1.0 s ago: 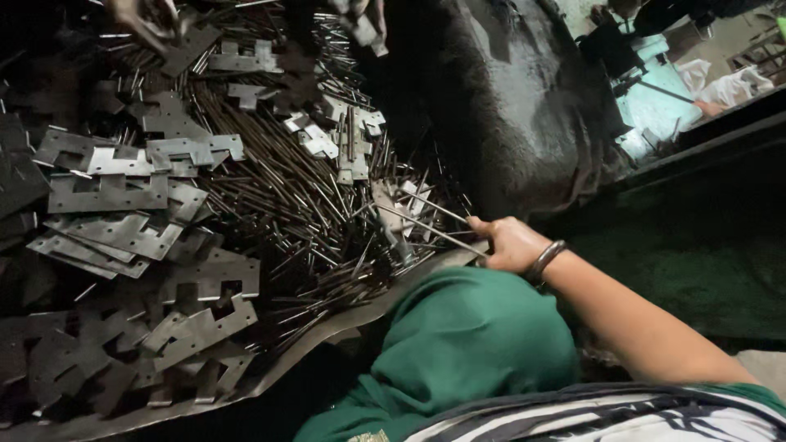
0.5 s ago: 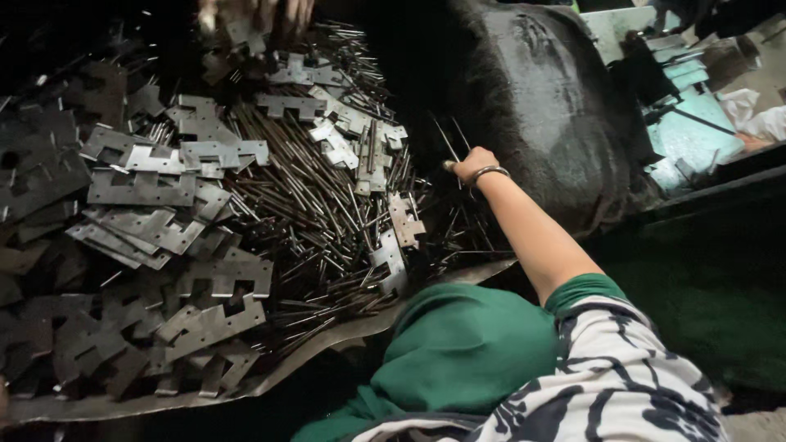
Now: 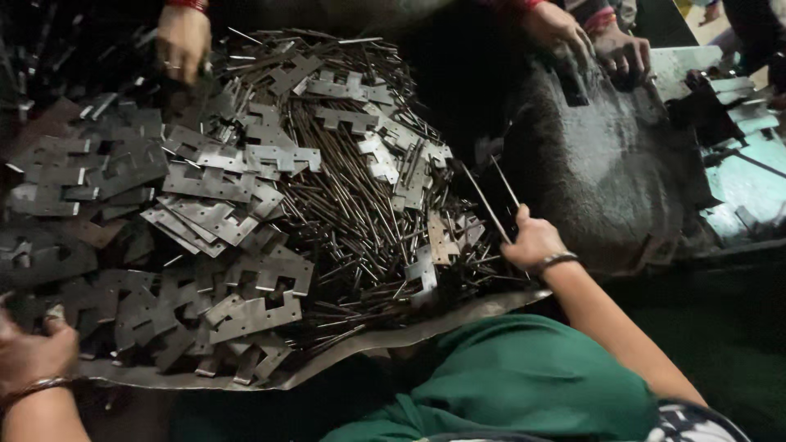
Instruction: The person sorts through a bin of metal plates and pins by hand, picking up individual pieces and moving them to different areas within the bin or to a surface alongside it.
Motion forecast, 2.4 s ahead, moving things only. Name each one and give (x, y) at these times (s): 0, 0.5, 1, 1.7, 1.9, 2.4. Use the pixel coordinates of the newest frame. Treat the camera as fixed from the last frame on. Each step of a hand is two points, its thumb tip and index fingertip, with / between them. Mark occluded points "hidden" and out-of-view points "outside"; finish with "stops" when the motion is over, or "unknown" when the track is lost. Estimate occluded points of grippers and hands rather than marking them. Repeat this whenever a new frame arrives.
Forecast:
long metal tongs: (494, 200) (459, 139) (399, 203) (176, 190) stops
notched metal hinge plate: (422, 273) (422, 273) (422, 273) (422, 273) (399, 258) (428, 147)
notched metal hinge plate: (254, 317) (254, 317) (254, 317) (234, 273) (232, 260) (263, 269)
left hand: (49, 321)/(11, 311) (211, 309)/(212, 267) (266, 295)/(264, 260) (226, 268)/(232, 253) (218, 270)/(218, 250) (266, 268)/(256, 255)
right hand: (506, 245)/(523, 208) (457, 172)/(478, 159) (449, 240)/(443, 192) (392, 221)/(374, 177) (423, 238)/(406, 228) (472, 163)/(474, 131)

